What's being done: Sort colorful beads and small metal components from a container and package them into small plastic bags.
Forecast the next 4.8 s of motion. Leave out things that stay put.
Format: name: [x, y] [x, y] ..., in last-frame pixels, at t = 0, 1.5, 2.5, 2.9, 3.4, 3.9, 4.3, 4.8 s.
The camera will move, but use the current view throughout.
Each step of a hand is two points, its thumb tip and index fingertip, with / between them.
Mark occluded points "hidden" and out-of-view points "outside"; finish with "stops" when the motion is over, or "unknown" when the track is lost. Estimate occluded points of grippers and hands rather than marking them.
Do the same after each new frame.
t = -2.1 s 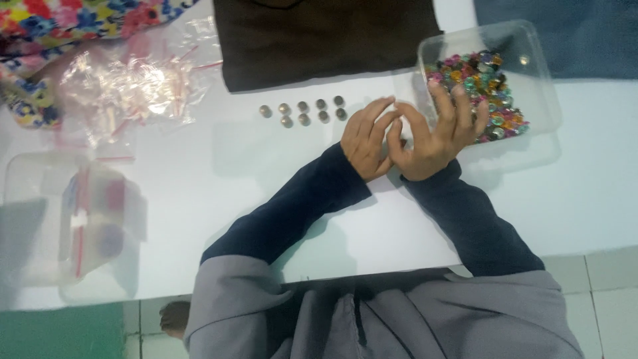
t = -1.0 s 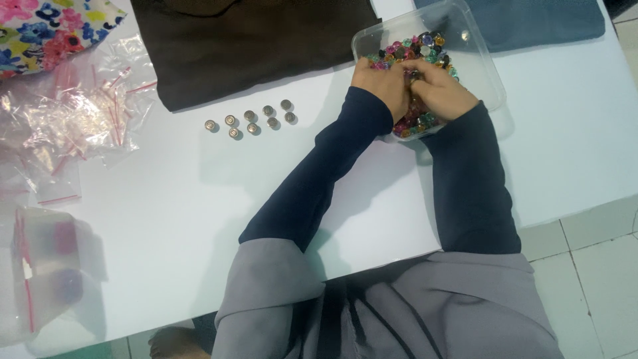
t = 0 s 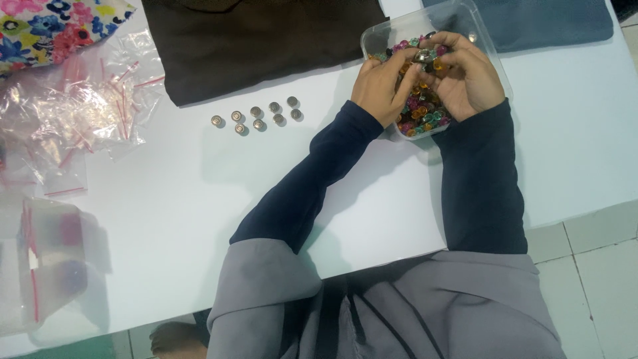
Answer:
round metal button: [423, 58] [372, 97] [217, 137] [219, 134] stops
left hand: [415, 69]/[418, 55] [378, 109]/[368, 95] [221, 140]/[219, 133] [219, 140]/[217, 133] [221, 140]/[214, 129] [136, 155]/[116, 142] [125, 143]/[112, 127] [115, 139]/[114, 143]
right hand: [441, 61]/[432, 41] [376, 90]/[372, 79] [226, 158]/[221, 143] [223, 156]/[218, 138] [224, 158]/[217, 136] [174, 173]/[154, 165] [126, 141]/[102, 116] [121, 136]/[100, 125]

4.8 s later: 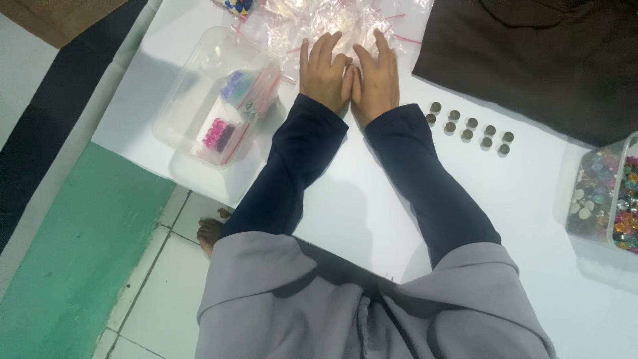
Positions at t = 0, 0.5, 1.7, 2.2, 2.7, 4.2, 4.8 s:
small clear zip bag with red seal: hidden [404, 147] [488, 160] [479, 158] [478, 153] [451, 118] [462, 146]
left hand: [348, 63]/[345, 65] [401, 137]/[390, 136] [480, 161]/[503, 125] [476, 166]/[499, 130] [468, 163]/[494, 124] [469, 130]/[463, 92] [473, 168]/[484, 127]
right hand: [359, 65]/[356, 46] [415, 138]/[410, 125] [497, 154]/[523, 148] [495, 153]/[510, 153] [485, 158]/[512, 153] [464, 156]/[460, 143] [499, 157]/[495, 145]

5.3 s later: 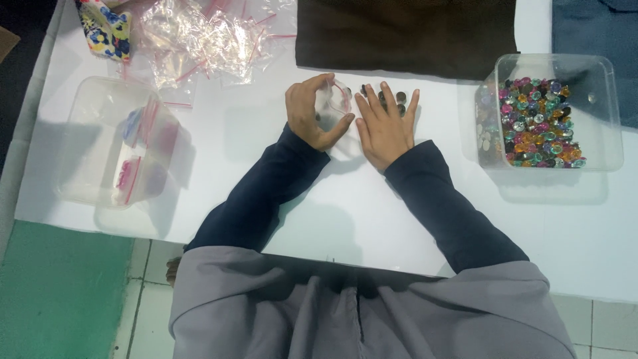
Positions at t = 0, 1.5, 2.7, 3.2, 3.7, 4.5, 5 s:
small clear zip bag with red seal: [332, 103] [316, 96] [323, 97] [290, 82] [289, 81] [289, 85] [310, 90]
left hand: [354, 114]/[330, 74] [337, 97]/[313, 71] [343, 102]/[323, 76] [308, 74]/[281, 58] [307, 73]/[281, 56] [307, 78]/[277, 59] [331, 92]/[304, 70]
right hand: [356, 118]/[356, 96] [356, 125]/[349, 106] [368, 106]/[360, 91] [336, 123]/[331, 96] [333, 125]/[326, 107] [327, 117]/[327, 85] [348, 113]/[336, 102]

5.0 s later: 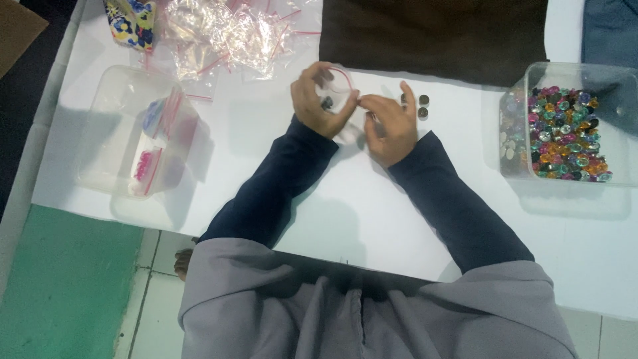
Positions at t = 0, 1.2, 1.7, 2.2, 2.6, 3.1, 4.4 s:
small clear zip bag with red seal: [334, 90] [383, 92] [390, 102] [380, 95] [389, 103] [379, 96] [399, 120]
round metal button: [424, 100] [424, 100] [424, 100] [424, 100] [424, 100] [424, 100] [415, 111]
left hand: [355, 92]/[330, 68] [405, 99]/[387, 71] [409, 112]/[394, 82] [401, 100]/[383, 73] [410, 111]/[394, 80] [402, 99]/[378, 71] [412, 136]/[413, 98]
right hand: [371, 115]/[360, 103] [414, 120]/[412, 115] [435, 111]/[430, 93] [427, 116]/[419, 97] [411, 128]/[407, 100] [403, 121]/[410, 104] [418, 118]/[419, 114]

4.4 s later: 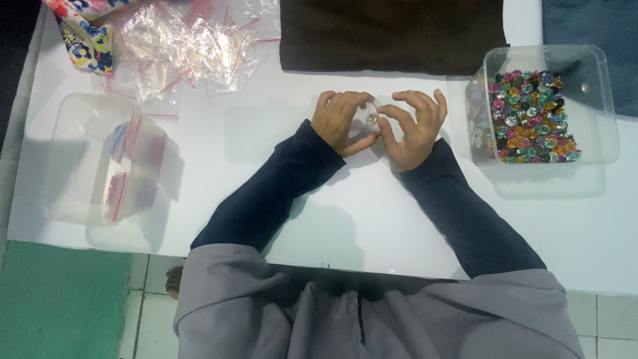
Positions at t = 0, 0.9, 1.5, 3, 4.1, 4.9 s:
small clear zip bag with red seal: [364, 120] [367, 121] [370, 115] [364, 89] [385, 108] [386, 105]
left hand: [379, 134]/[373, 97] [380, 133]/[377, 99] [381, 130]/[370, 85] [361, 102]/[357, 101] [370, 111]/[373, 109] [371, 109]/[372, 104]
right hand: [380, 116]/[381, 112] [378, 117]/[385, 119] [394, 105]/[389, 105] [375, 111]/[371, 105] [380, 109]/[379, 105] [381, 109]/[378, 107]

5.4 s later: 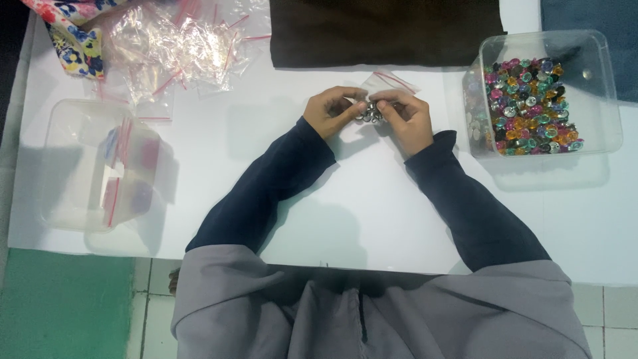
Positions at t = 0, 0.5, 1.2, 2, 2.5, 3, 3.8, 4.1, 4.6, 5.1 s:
small clear zip bag with red seal: [381, 97] [375, 90] [373, 84] [375, 79] [374, 82] [370, 89] [368, 102] [367, 108] [364, 121] [366, 115]
left hand: [364, 105]/[364, 95] [360, 99]/[359, 100] [367, 112]/[360, 88] [363, 109]/[361, 96] [362, 106]/[363, 97] [365, 113]/[366, 97] [363, 108]/[364, 101] [362, 110]/[362, 109] [356, 96]/[358, 96] [352, 92]/[353, 95]
right hand: [376, 100]/[371, 96] [377, 104]/[378, 102] [374, 110]/[374, 95] [377, 105]/[376, 92] [373, 107]/[374, 96] [368, 108]/[369, 102] [373, 108]/[369, 103] [378, 106]/[373, 107] [378, 101]/[375, 99] [387, 90]/[387, 97]

